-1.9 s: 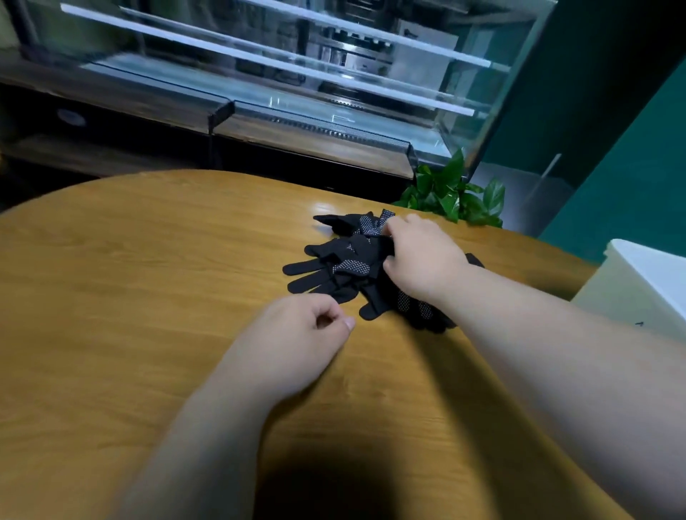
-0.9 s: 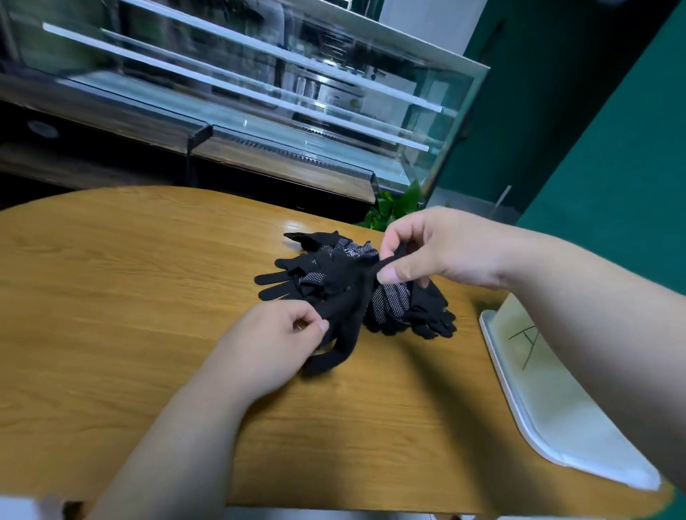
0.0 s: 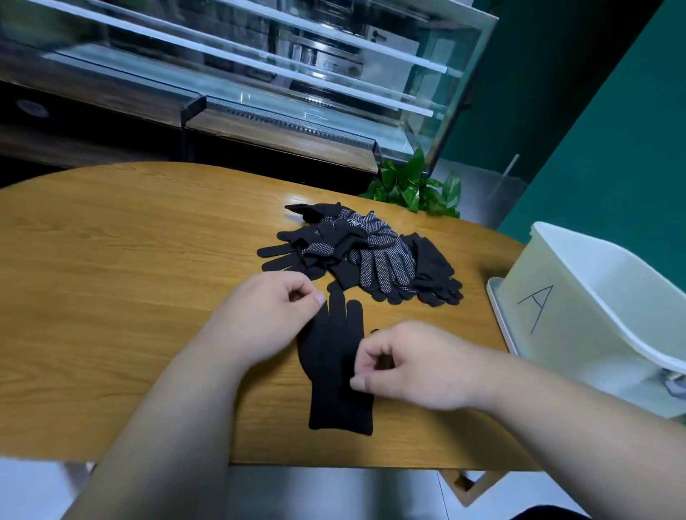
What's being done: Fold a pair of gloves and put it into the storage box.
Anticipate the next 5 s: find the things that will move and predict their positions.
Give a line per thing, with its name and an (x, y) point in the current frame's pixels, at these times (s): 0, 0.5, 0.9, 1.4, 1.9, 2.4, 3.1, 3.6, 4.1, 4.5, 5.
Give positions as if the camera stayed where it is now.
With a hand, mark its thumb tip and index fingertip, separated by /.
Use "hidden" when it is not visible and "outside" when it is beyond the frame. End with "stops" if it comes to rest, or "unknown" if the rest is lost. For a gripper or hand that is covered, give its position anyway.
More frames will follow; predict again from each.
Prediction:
black knit glove: (322, 241) (322, 241) (322, 241) (311, 243) (304, 240) (303, 249) (288, 272) (311, 255) (317, 272) (308, 255) (255, 187)
left hand: (322, 291)/(315, 309) (333, 334)/(325, 337) (322, 306)/(316, 320) (297, 276)/(296, 291) (293, 265)/(287, 247) (296, 260)/(289, 262) (270, 233)/(291, 239) (231, 204)/(301, 229) (285, 256)/(297, 259) (230, 236)/(234, 232) (120, 223)/(127, 210)
right hand: (351, 381)/(367, 382) (349, 423)/(350, 391) (347, 288)/(358, 293) (333, 245)/(329, 248) (325, 232)/(326, 229) (359, 207)/(360, 198) (276, 261)/(264, 205) (305, 224)/(295, 180) (327, 215)/(333, 213) (318, 195)/(312, 179) (282, 173)/(277, 152)

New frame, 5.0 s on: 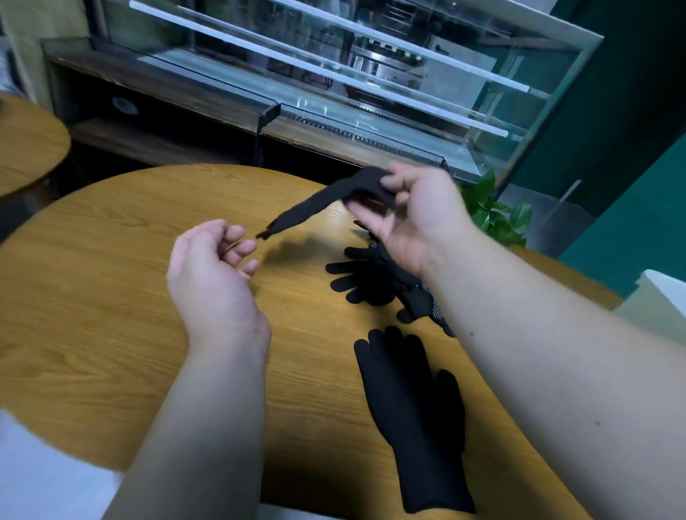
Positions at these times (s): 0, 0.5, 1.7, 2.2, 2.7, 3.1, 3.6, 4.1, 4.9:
black glove with white grip dots: (415, 416) (415, 416) (415, 416) (415, 416) (415, 416) (415, 416) (415, 416) (415, 416) outside
black knit glove: (327, 198) (307, 278) stops
black glove with white grip dots: hidden (406, 269) (427, 276) (419, 275) (431, 396) (432, 412) (435, 418) (433, 420) outside
left hand: (219, 232)/(227, 220) (271, 244)/(282, 238) (397, 294)/(412, 296) (348, 281)/(361, 270) (391, 331)/(406, 337) (392, 421)/(411, 426) (413, 509)/(435, 489) outside/(429, 488) outside/(595, 494)
right hand: (379, 193)/(374, 170) (409, 288)/(404, 295) (463, 213)/(459, 210) (454, 234)/(460, 226) (470, 466)/(460, 454) (444, 489)/(430, 477) (459, 500)/(450, 492) (460, 512)/(436, 499) (648, 509)/(629, 513)

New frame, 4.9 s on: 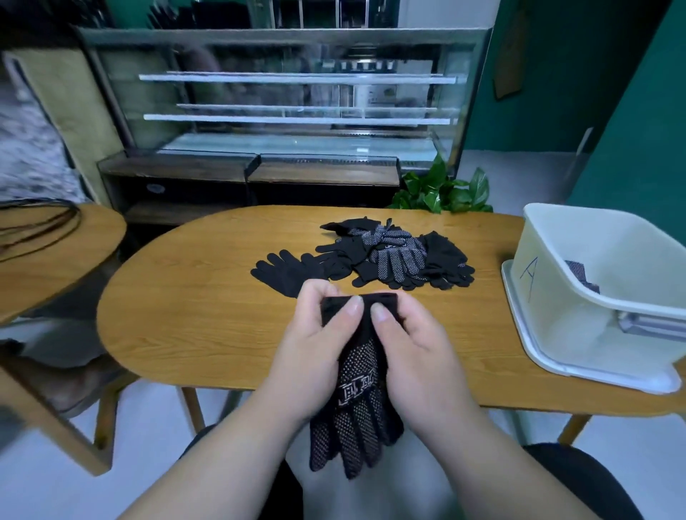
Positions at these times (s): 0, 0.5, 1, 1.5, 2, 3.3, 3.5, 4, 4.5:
black glove with white grip dots: (348, 386) (365, 370) (373, 367) (361, 372) (381, 341) (373, 390) (371, 376) (379, 265) hidden
black glove with white grip dots: (360, 381) (372, 373) (380, 369) (367, 370) (386, 340) (372, 391) (370, 377) (377, 264) (374, 334)
left hand: (360, 306)/(344, 305) (374, 271)/(369, 285) (394, 273)/(382, 296) (381, 299)/(390, 309) (382, 353)/(386, 330) (366, 327)/(363, 338) (364, 331)/(363, 341) (368, 255)/(373, 253) (370, 387)/(374, 371)
right hand: (373, 309)/(355, 309) (402, 289)/(414, 319) (409, 289)/(407, 300) (398, 281)/(388, 280) (411, 278)/(408, 271) (389, 324)/(385, 326) (387, 328)/(384, 329) (396, 250)/(387, 247) (402, 380)/(386, 374)

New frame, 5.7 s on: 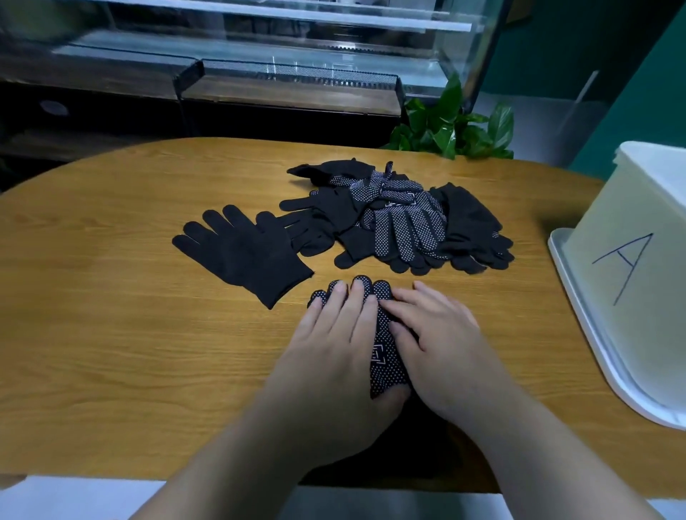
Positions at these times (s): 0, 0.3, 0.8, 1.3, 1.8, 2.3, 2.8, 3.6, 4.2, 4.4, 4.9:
black glove with white grip dots: (384, 362) (384, 362) (384, 362) (384, 362) (384, 362) (384, 362) (384, 362) (397, 375) (395, 376) (395, 377) (392, 385)
left hand: (405, 387)/(372, 302) (407, 383)/(370, 292) (384, 359)/(363, 320) (402, 370)/(370, 293) (430, 418)/(372, 287) (409, 351)/(378, 278) (417, 377)/(396, 296) (420, 382)/(396, 293) (420, 383)/(393, 294) (410, 371)/(388, 290) (398, 361)/(387, 291)
right hand: (394, 315)/(376, 288) (395, 316)/(382, 284) (395, 315)/(384, 275) (393, 318)/(385, 274) (389, 316)/(380, 276) (424, 300)/(405, 279) (405, 334)/(433, 338) (417, 335)/(429, 335) (422, 338)/(432, 334) (420, 329)/(431, 335) (415, 351)/(419, 353)

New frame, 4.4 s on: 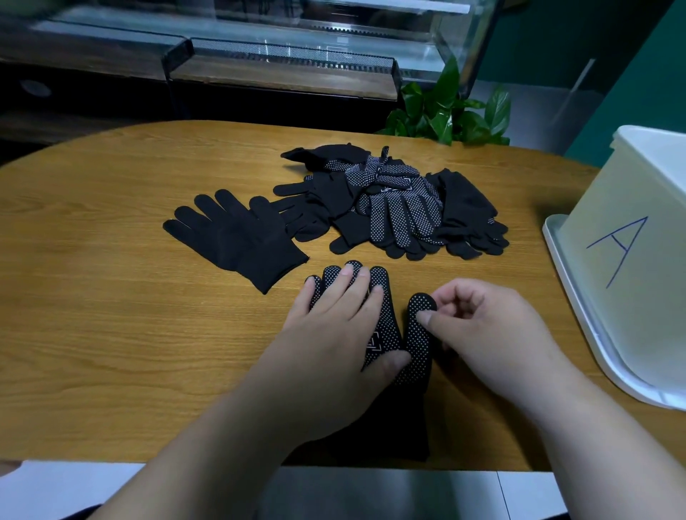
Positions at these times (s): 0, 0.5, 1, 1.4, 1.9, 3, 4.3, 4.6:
black glove with white grip dots: (391, 359) (389, 369) (381, 369) (361, 365) (353, 363) (362, 358) stops
left hand: (406, 353)/(384, 274) (394, 344)/(383, 276) (395, 344)/(378, 277) (355, 346)/(342, 271) (329, 313)/(334, 262) (307, 272)/(320, 264) unknown
right hand: (416, 313)/(427, 318) (411, 333)/(415, 336) (394, 340)/(400, 344) (377, 345)/(377, 339) (385, 354)/(360, 353) (377, 273)/(385, 272) (349, 279)/(360, 266) (352, 283)/(361, 264)

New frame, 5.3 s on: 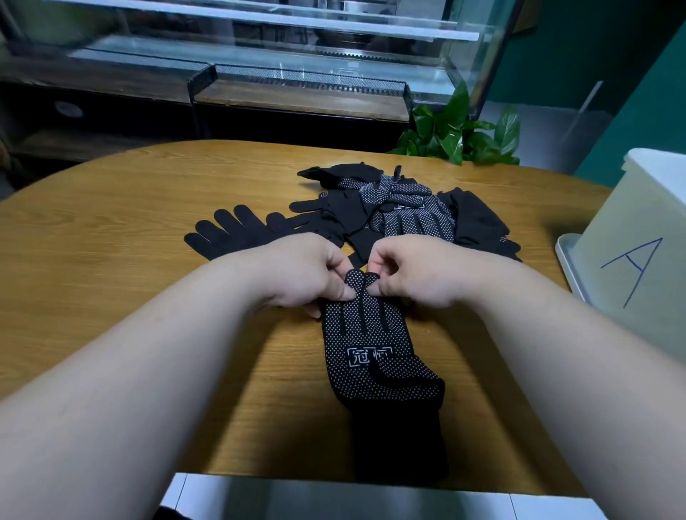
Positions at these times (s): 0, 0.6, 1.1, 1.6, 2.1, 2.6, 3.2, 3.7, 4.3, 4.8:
black glove with white grip dots: hidden (390, 382) (395, 393) (388, 399) stops
black glove with white grip dots: (376, 368) (390, 390) (397, 418) (399, 438) (399, 442) (396, 443) (393, 444) (395, 445) stops
left hand: (352, 294)/(354, 293) (363, 343)/(375, 336) (378, 419)/(391, 390) (325, 343)/(336, 345) (352, 422)/(346, 375) (349, 412)/(358, 393) (359, 413)/(362, 385) (360, 414)/(383, 383) (343, 378)/(357, 342) (362, 409)/(340, 363)
right hand: (365, 291)/(374, 280) (400, 344)/(413, 343) (411, 404)/(407, 394) (443, 382)/(434, 385) (413, 396)/(434, 401) (401, 407)/(430, 402) (377, 413)/(433, 399) (389, 402)/(427, 401) (429, 349)/(437, 329) (400, 391)/(398, 345)

